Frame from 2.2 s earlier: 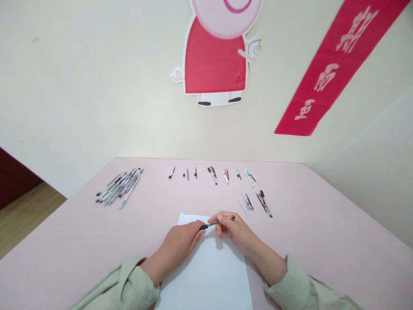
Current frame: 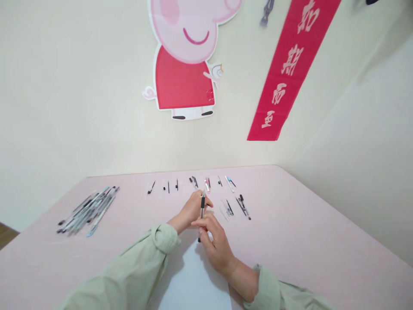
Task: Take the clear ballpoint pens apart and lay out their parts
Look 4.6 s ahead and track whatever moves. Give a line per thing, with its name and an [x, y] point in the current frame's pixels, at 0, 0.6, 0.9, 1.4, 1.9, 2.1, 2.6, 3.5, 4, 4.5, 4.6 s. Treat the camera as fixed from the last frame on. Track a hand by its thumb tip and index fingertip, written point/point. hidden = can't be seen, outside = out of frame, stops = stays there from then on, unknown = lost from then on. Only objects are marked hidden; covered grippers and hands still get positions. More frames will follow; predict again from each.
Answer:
clear pen barrel with black grip: [201, 215] [202, 212] [193, 221] [183, 221] [181, 219] [181, 223] [181, 222] [183, 224] [216, 196] [210, 208] [208, 207]
black ink refill: hidden hidden hidden hidden hidden hidden hidden [173, 222] [168, 212] [173, 215] [173, 215]
left hand: [207, 206]/[211, 208] [209, 204]/[212, 202] [187, 204]/[197, 206] [170, 220]/[171, 219] [171, 220]/[170, 224] [172, 221]/[170, 225] [171, 221]/[169, 224] [171, 221]/[170, 223] [157, 214]/[155, 217] [161, 215]/[159, 218] [162, 215]/[160, 218]
right hand: [202, 229]/[192, 227] [201, 228]/[193, 228] [198, 236]/[189, 241] [202, 217]/[197, 222] [202, 218]/[199, 217] [201, 217]/[197, 222] [200, 221]/[198, 219] [199, 223]/[197, 222] [228, 200]/[222, 197] [213, 219]/[210, 213] [213, 220]/[210, 215]

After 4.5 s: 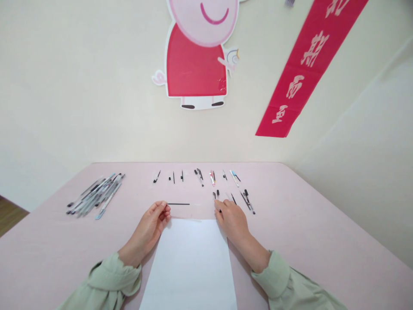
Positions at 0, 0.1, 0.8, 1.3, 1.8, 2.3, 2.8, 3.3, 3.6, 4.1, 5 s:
black ink refill: [179, 204] [179, 204] [185, 218] [212, 201] stops
small pen tip cone: hidden hidden [173, 209] [173, 209] [195, 224] [217, 205] [216, 207] hidden hidden hidden hidden
whitish pen barrel: [108, 202] [108, 202] [108, 202] [108, 202] [108, 202] [108, 202] [108, 202] [108, 202] [108, 202] [106, 202] [195, 224]
light blue pen cap: [99, 215] [99, 215] [99, 215] [99, 215] [99, 215] [99, 215] [99, 215] [99, 215] [99, 215] [127, 215] [180, 214]
left hand: [168, 203]/[166, 206] [169, 204]/[167, 206] [177, 207]/[175, 211] [175, 207]/[178, 207] [195, 221]/[193, 230] [198, 224]/[199, 233] [196, 227]/[198, 234] [180, 227]/[182, 221] [172, 228]/[176, 226] [102, 210]/[96, 211] [186, 211]/[193, 215]
right hand: [218, 211]/[215, 205] [218, 212]/[215, 207] [198, 232]/[193, 227] [216, 212]/[214, 209] [196, 229]/[195, 224] [216, 208]/[216, 209] [218, 208]/[218, 209] [200, 232]/[195, 228] [199, 236]/[191, 231] [198, 235]/[189, 232] [196, 230]/[193, 230]

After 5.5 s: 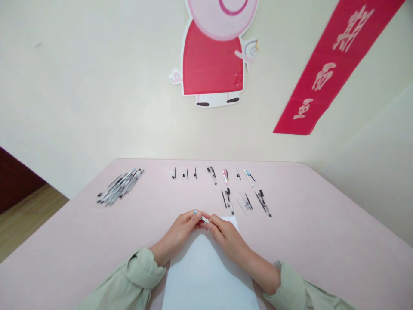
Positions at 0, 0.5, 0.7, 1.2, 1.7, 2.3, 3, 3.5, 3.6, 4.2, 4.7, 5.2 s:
whitish pen barrel: [208, 222] [210, 221] [210, 220] [218, 220] [222, 212] [218, 212] [212, 215] stops
light blue pen cap: [196, 213] [193, 210] [195, 212] [206, 222] [209, 207] [212, 193] stops
left hand: [203, 213]/[209, 217] [199, 212]/[202, 209] [201, 216]/[205, 211] [208, 223]/[208, 223] [215, 196]/[220, 197] [213, 205]/[217, 204] [208, 206]/[213, 207] [208, 205]/[212, 206] [207, 205]/[212, 206] [207, 204]/[211, 206] [206, 205]/[210, 205] [195, 196]/[197, 194]
right hand: [208, 224]/[209, 233] [211, 221]/[206, 231] [211, 220]/[207, 229] [212, 221]/[211, 220] [220, 210]/[217, 218] [216, 212]/[216, 221] [213, 215]/[213, 224] stops

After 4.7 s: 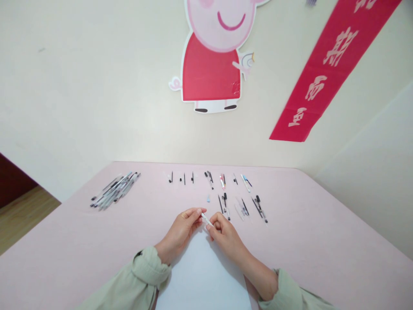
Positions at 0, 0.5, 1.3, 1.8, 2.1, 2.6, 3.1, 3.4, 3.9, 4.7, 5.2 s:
whitish pen barrel: [209, 222] [210, 220] [215, 217] [212, 218] [211, 218] [211, 219] [214, 222] [215, 220] [217, 216] [213, 214] [204, 207]
small clear pen tip cone: hidden [190, 200] [206, 199] [206, 200] [206, 200] [206, 200] [206, 200] [206, 200] hidden hidden hidden
black ink refill: hidden [203, 212] [205, 211] [207, 211] [202, 206] [181, 193] [198, 209] [202, 203] [205, 198] stops
left hand: [202, 210]/[206, 211] [191, 201]/[193, 199] [207, 202]/[207, 201] [209, 206]/[213, 207] [203, 200]/[205, 204] [178, 185]/[180, 184] [196, 197]/[198, 198] [206, 207]/[204, 207] [206, 205]/[204, 203] [214, 215]/[211, 220] [204, 199]/[199, 207]
right hand: [208, 224]/[210, 227] [209, 222]/[210, 229] [213, 216]/[210, 222] [211, 216]/[210, 224] [210, 218]/[210, 225] [209, 220]/[210, 227] [208, 224]/[212, 231] [211, 223]/[217, 231] [213, 217]/[212, 227] [216, 217]/[216, 219] [211, 223]/[211, 220]

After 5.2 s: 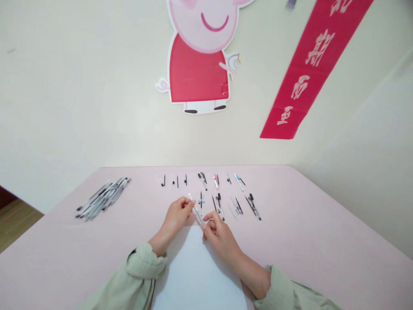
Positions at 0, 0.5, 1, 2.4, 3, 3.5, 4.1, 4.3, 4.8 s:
clear pen with black end: hidden hidden hidden [129, 186] [211, 234] [211, 234] [212, 238] [211, 242] [207, 252]
left hand: [196, 201]/[192, 210] [198, 213]/[198, 206] [197, 215]/[201, 205] [125, 200]/[126, 205] [195, 232]/[196, 230] [194, 241]/[194, 237] [194, 241]/[192, 237] [195, 238]/[194, 238] [201, 226]/[208, 230]
right hand: [204, 226]/[204, 223] [205, 231]/[202, 233] [204, 231]/[202, 233] [200, 239]/[199, 244] [209, 217]/[207, 228] [206, 220]/[205, 232] [205, 221]/[204, 233] [202, 227]/[200, 238] [196, 235]/[196, 250]

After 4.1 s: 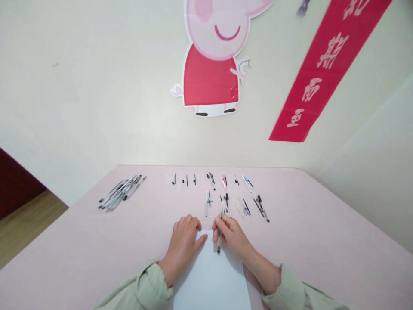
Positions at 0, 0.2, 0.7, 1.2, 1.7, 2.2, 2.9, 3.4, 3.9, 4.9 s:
clear pen with black end: [220, 233] [219, 238] [216, 245] [218, 252] [218, 253] [220, 241] [218, 242] [213, 228] [214, 222] [211, 224]
thin grey ink refill: hidden hidden hidden hidden hidden [212, 218] [206, 224] [195, 213] [191, 211] [189, 211]
left hand: [203, 236]/[201, 232] [204, 233]/[203, 233] [210, 221]/[217, 226] [208, 222]/[217, 229] [203, 218]/[213, 228] [194, 210]/[196, 205] [207, 217]/[206, 222] [200, 210]/[204, 213] [199, 209]/[203, 212] [195, 208]/[199, 216]
right hand: [214, 217]/[213, 229] [211, 222]/[209, 233] [206, 229]/[205, 243] [206, 226]/[218, 255] [206, 228]/[204, 248] [213, 218]/[206, 228] [209, 223]/[202, 235] [212, 219]/[203, 230] [214, 216]/[211, 228] [210, 227]/[212, 230]

